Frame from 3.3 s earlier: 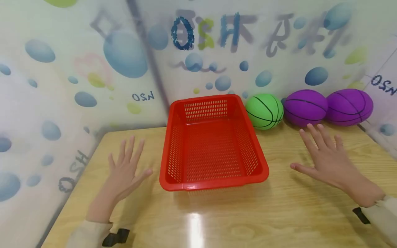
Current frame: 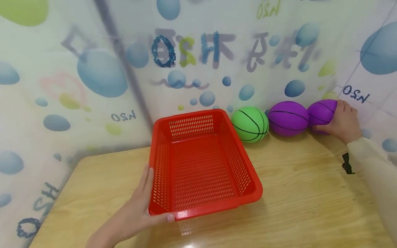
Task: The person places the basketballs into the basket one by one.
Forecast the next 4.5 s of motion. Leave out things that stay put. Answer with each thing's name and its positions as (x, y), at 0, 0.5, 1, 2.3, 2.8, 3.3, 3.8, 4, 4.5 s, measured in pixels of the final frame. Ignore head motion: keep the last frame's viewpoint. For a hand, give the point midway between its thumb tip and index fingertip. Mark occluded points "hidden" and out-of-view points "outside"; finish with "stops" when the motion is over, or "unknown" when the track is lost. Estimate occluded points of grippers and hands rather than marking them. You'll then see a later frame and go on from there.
purple basketball: (325, 116) (336, 103) (285, 94) (204, 172) (177, 180) stops
right hand: (325, 115) (340, 100) (297, 94) (206, 173) (230, 145) (280, 111) (287, 111) (285, 115) (289, 118)

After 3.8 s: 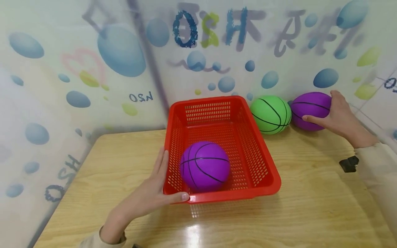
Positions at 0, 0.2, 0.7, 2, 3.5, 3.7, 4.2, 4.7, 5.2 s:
purple basketball: (312, 111) (311, 111) (314, 111) (320, 90) (218, 132) (221, 134) stops
right hand: (316, 104) (312, 108) (316, 111) (325, 92) (216, 129) (219, 130) (225, 122) (258, 100) (264, 111)

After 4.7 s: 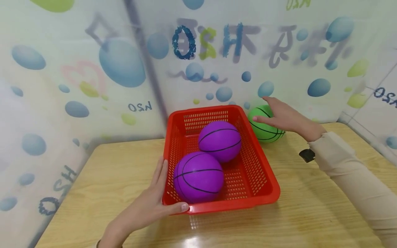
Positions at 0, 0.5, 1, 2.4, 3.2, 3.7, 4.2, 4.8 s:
green basketball: (267, 124) (265, 123) (266, 123) (277, 110) (253, 97) (227, 98) (223, 100) (220, 102)
right hand: (254, 108) (261, 119) (265, 120) (279, 109) (255, 95) (231, 95) (226, 97) (224, 98)

